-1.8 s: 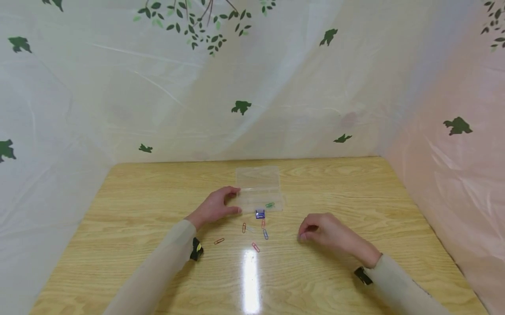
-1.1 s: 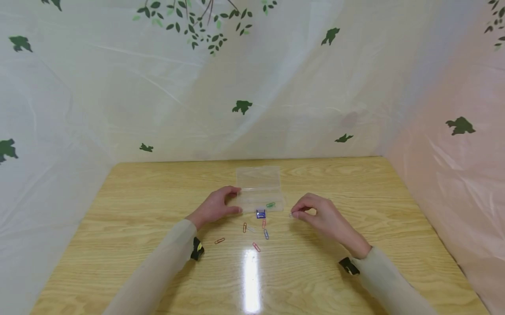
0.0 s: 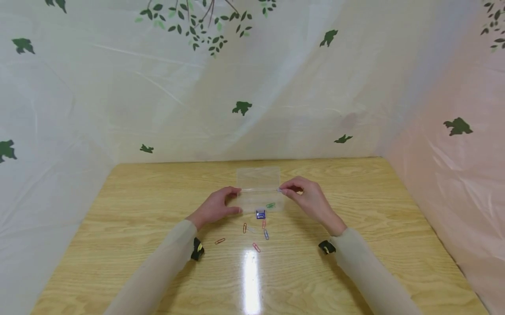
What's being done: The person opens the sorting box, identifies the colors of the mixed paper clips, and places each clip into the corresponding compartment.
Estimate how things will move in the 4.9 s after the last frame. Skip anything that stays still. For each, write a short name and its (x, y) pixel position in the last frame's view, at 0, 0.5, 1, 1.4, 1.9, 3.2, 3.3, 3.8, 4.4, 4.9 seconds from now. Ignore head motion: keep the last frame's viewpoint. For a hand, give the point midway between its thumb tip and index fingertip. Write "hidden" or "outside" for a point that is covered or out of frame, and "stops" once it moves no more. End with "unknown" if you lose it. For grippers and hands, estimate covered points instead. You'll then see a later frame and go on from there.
right hand: (282, 191) (279, 188) (278, 189) (277, 192) (279, 192) (270, 221) (268, 225) (262, 234) (264, 236) (267, 236)

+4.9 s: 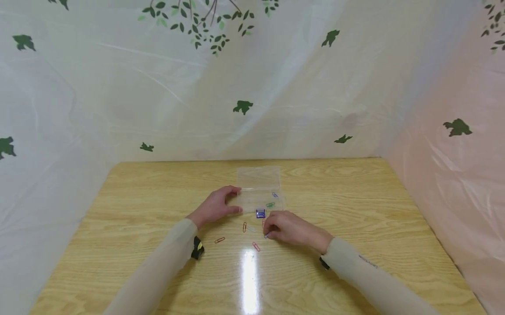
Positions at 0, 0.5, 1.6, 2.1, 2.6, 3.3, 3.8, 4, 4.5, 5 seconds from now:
blue paper clip: (266, 234) (267, 235) (274, 209) (276, 197) (275, 190) stops
right hand: (267, 236) (269, 235) (277, 210) (279, 197) (278, 189) (277, 189) (276, 191) (276, 190) (281, 193) (279, 196)

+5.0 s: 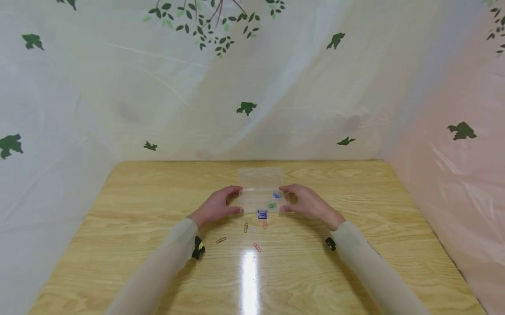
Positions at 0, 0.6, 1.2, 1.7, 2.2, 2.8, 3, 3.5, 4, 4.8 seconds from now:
yellow paper clip: hidden hidden (222, 215) (222, 215) (222, 216) (230, 207) (233, 205) (244, 203) (250, 203) (251, 206)
left hand: (244, 199) (232, 203) (226, 215) (226, 216) (224, 215) (230, 204) (232, 203) (243, 202) (250, 202) (252, 205)

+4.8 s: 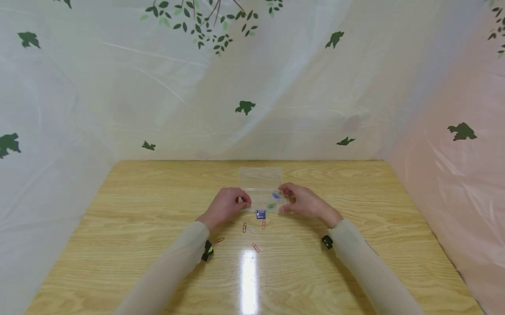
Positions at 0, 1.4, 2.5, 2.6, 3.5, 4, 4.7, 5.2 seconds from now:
red paper clip: (219, 240) (219, 240) (219, 240) (219, 240) (220, 240) (222, 234) (232, 219) (242, 212)
left hand: (250, 205) (232, 221) (223, 239) (223, 239) (221, 239) (222, 233) (231, 220) (241, 212)

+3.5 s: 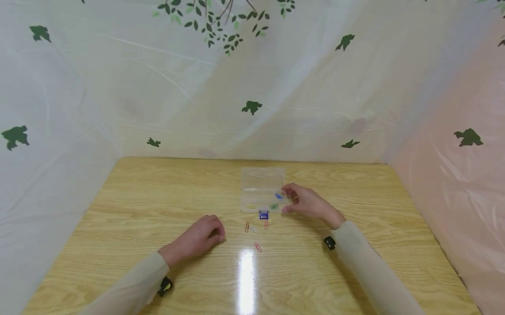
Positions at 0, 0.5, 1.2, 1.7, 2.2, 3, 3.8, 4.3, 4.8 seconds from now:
red paper clip: (223, 239) (226, 233) (236, 218) (246, 211) (257, 208) (269, 194) (272, 194) (271, 195) (269, 198)
left hand: (224, 238) (225, 232) (235, 219) (245, 212) (256, 207) (268, 193) (273, 193) (272, 194) (275, 189)

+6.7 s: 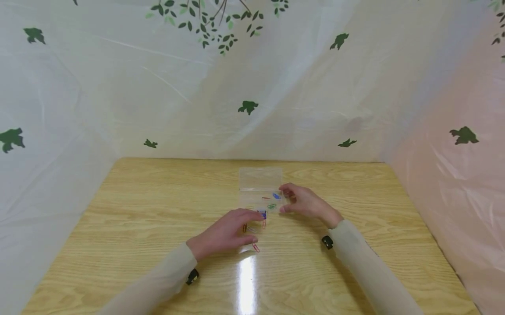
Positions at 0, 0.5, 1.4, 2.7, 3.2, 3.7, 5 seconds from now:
white paper clip: (252, 230) (252, 230) (252, 230) (253, 231) (253, 230) (254, 226) (255, 205)
left hand: (261, 229) (257, 231) (254, 230) (253, 232) (254, 229) (254, 225) (254, 206)

